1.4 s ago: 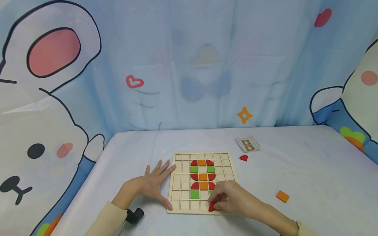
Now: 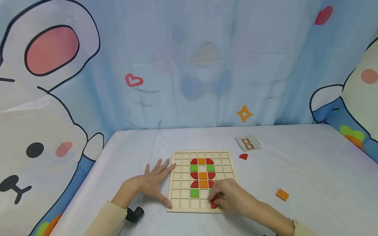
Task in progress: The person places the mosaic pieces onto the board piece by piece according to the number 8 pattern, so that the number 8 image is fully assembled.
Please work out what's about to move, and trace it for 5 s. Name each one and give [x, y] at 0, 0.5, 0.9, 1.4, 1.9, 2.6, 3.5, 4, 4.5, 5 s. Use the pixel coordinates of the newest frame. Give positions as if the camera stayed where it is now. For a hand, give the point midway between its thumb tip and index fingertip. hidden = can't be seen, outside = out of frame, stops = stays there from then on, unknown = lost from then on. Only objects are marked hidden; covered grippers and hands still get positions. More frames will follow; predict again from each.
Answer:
orange square mosaic piece: [282, 195] [282, 195] [281, 195] [280, 194] [279, 194] [263, 194] [204, 202] stops
right hand: [220, 201] [225, 202] [258, 195] [284, 193] [284, 193] [267, 192] [212, 198] [211, 202] stops

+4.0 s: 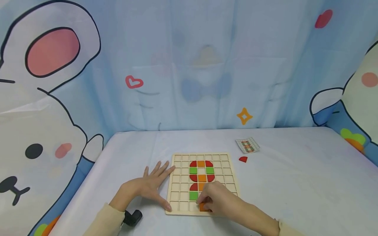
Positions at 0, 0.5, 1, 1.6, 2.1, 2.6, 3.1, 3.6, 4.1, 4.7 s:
red quarter-circle mosaic piece: [243, 159] [243, 159] [243, 159] [243, 159] [243, 159] [243, 159] [246, 161] [245, 161] [224, 168] [197, 194]
right hand: [210, 204] [209, 204] [211, 204] [217, 193] [248, 164] [251, 159] [252, 162] [252, 162] [230, 169] [204, 190]

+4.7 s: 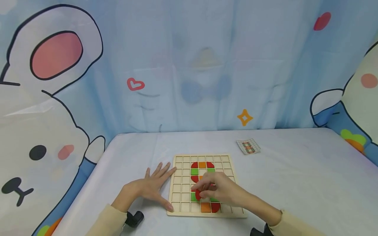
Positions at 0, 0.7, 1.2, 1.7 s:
red quarter-circle mosaic piece: [198, 195] [196, 205] stops
right hand: [206, 191] [202, 201] stops

